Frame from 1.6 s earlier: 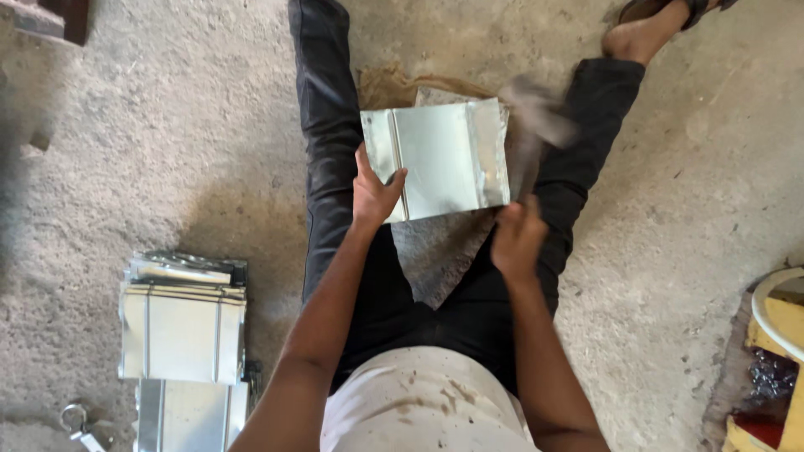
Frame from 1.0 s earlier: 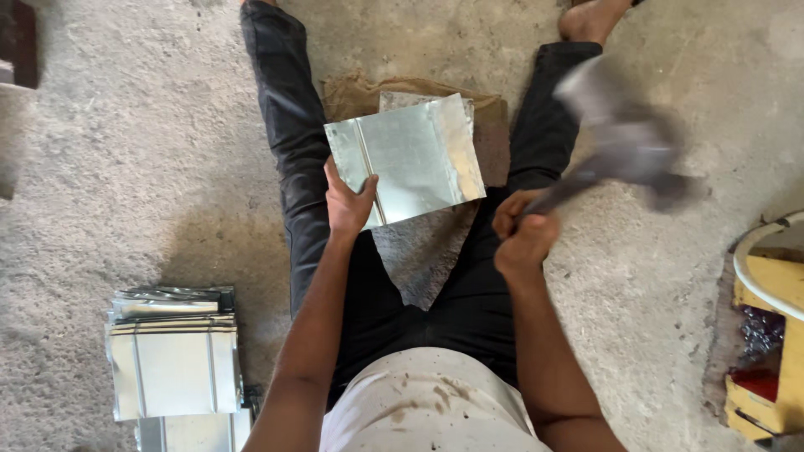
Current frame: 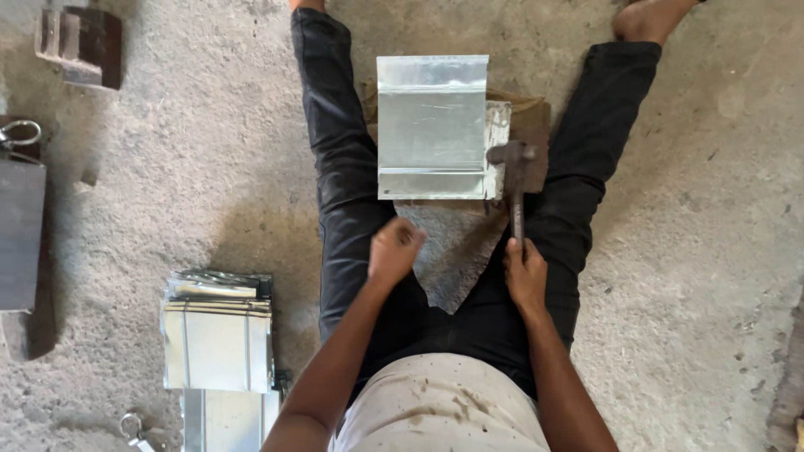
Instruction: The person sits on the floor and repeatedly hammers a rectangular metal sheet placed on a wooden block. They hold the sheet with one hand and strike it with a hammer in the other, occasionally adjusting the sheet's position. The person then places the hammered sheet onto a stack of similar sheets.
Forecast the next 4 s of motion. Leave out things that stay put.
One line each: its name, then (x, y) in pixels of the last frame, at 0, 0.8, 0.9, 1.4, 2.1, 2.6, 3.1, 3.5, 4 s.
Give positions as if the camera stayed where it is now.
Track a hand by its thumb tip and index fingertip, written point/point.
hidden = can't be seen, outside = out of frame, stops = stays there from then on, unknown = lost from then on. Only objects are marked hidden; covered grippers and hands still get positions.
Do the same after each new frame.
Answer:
rectangular galvanized metal sheet: (432, 127) (426, 118) (429, 121) (437, 100) (437, 103) (435, 107) (431, 109) stops
ball-peen hammer: (516, 198) (506, 200) (510, 189) (536, 193) (520, 189) (475, 192) (484, 192) (457, 199) (445, 198)
left hand: (421, 231)/(410, 235) (400, 106)/(373, 106) (406, 104)/(374, 104) (412, 86)/(377, 89) (412, 90)/(385, 95) (411, 93)/(384, 99) (406, 97)/(380, 100) (402, 95)/(377, 97) (393, 99)/(372, 102)
right hand: (512, 239)/(506, 253) (499, 220)/(496, 223) (500, 207)/(498, 216) (535, 213)/(523, 206) (518, 208)/(504, 218) (477, 202)/(475, 219) (485, 212)/(472, 228) (454, 218)/(453, 220) (448, 208)/(449, 220)

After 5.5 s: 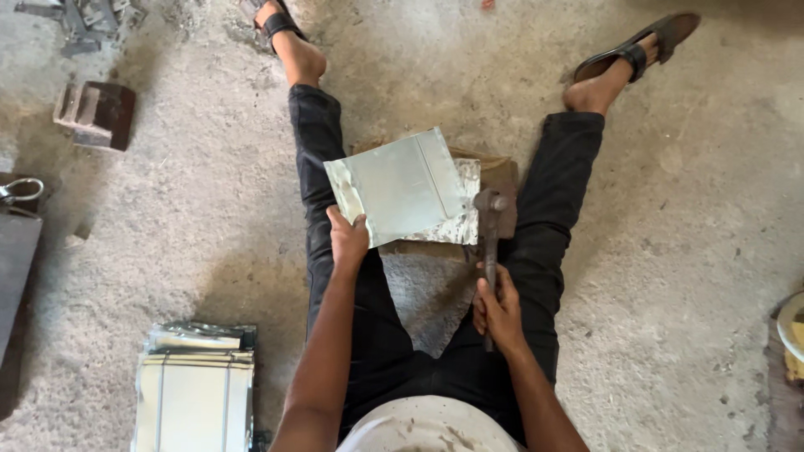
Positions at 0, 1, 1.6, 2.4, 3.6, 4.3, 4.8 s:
rectangular galvanized metal sheet: (396, 190) (413, 186) (411, 189) (416, 190) (423, 191) stops
ball-peen hammer: (491, 249) (703, 425) (668, 313) (723, 425) (681, 246) (715, 287) (500, 236)
left hand: (362, 214)/(343, 207) (383, 201)/(361, 187) (382, 204)/(359, 191) (385, 205)/(363, 193) (389, 206)/(368, 193) stops
right hand: (481, 281)/(477, 268) (670, 433)/(611, 374) (597, 337)/(562, 328) (657, 400)/(624, 351) (612, 291)/(592, 312) (616, 307)/(587, 322) (508, 276)/(500, 294)

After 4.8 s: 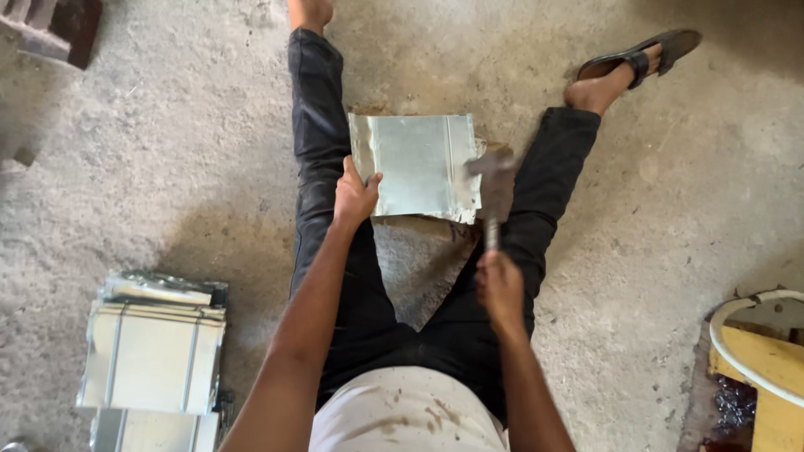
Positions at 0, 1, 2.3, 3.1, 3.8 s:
rectangular galvanized metal sheet: (413, 164) (414, 170) (415, 176) (418, 179) (418, 182)
ball-peen hammer: (491, 216) (726, 377) (744, 346) (714, 373) (707, 378)
left hand: (378, 175)/(355, 159) (378, 184)/(354, 168) (379, 189)/(355, 173) (381, 191)/(358, 177) (379, 196)/(355, 179)
right hand: (495, 255)/(482, 271) (687, 377)/(654, 318) (720, 356)/(667, 306) (649, 351)/(625, 304) (640, 348)/(622, 298)

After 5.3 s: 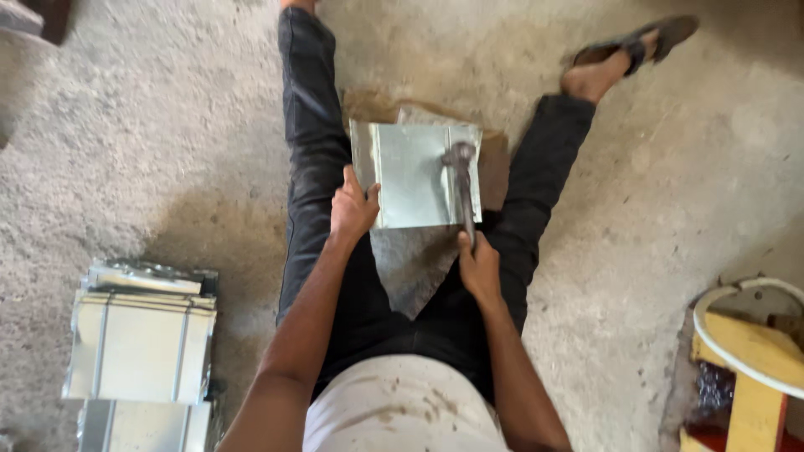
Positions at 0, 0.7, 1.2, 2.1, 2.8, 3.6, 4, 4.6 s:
ball-peen hammer: (466, 198) (469, 189) (715, 346) (471, 182) (463, 186) (485, 167) (726, 315) (526, 141)
right hand: (478, 227)/(470, 239) (476, 220)/(473, 231) (643, 306)/(626, 266) (481, 214)/(472, 236) (460, 216)/(462, 227) (496, 214)/(479, 228) (678, 317)/(657, 264) (533, 204)/(504, 216)

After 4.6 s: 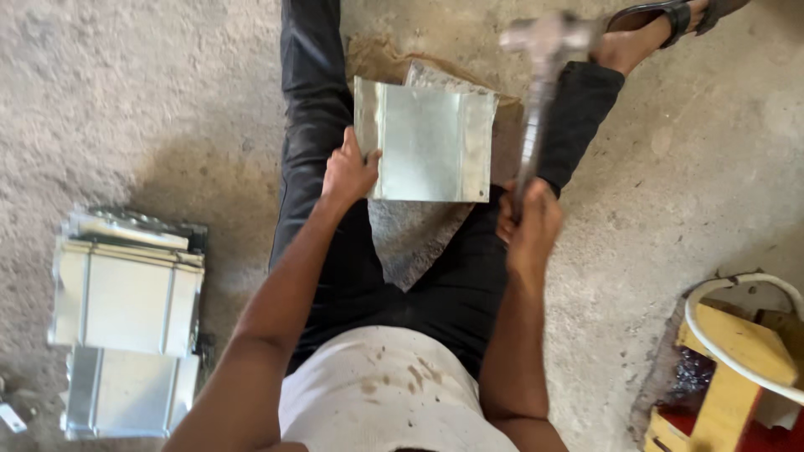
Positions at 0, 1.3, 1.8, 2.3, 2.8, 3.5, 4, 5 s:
rectangular galvanized metal sheet: (423, 142) (436, 97) (420, 127) (406, 104) (423, 98) (417, 109) stops
ball-peen hammer: (535, 110) (507, 188) (516, 192) (528, 166) (484, 176) (489, 175) (566, 222) (681, 186)
left hand: (376, 155)/(345, 129) (388, 149)/(393, 127) (357, 118)/(345, 84) (437, 124)/(427, 86) (445, 121)/(448, 87) (441, 105)/(433, 65) (440, 97)/(435, 58) (438, 101)/(436, 65)
right hand: (538, 183)/(506, 193) (505, 221)/(483, 233) (500, 218)/(486, 224) (487, 208)/(505, 190) (477, 190)/(478, 176) (482, 190)/(477, 184) (506, 230)/(503, 223) (620, 221)/(584, 212)

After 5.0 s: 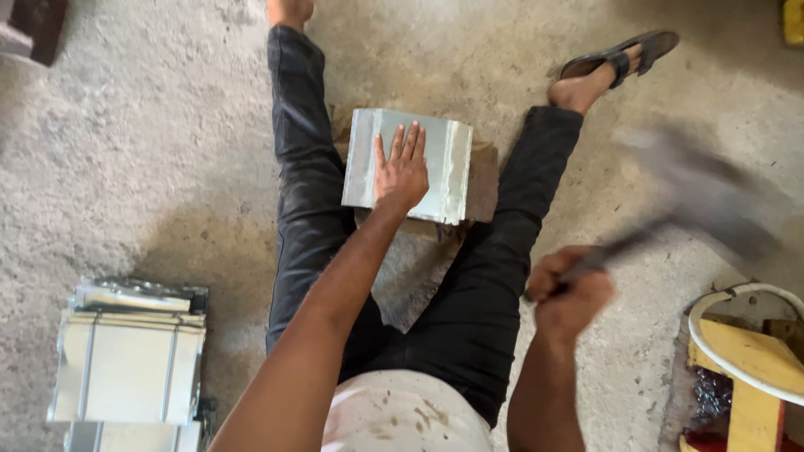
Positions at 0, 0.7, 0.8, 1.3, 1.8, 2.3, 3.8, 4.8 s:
ball-peen hammer: (647, 232) (704, 260) (671, 300) (707, 247) (572, 157) (510, 155) (477, 185) (499, 166)
left hand: (424, 159)/(421, 127) (424, 167)/(420, 134) (424, 171)/(420, 138) (421, 174)/(416, 141) (420, 181)/(417, 145) (423, 176)/(418, 143) (423, 169)/(416, 137) (421, 157)/(416, 124)
right hand: (597, 265)/(565, 258) (636, 275)/(592, 254) (590, 287)/(566, 255) (670, 269)/(616, 243) (572, 210)/(535, 225) (514, 187)/(501, 213) (487, 200)/(485, 211) (507, 203)/(490, 222)

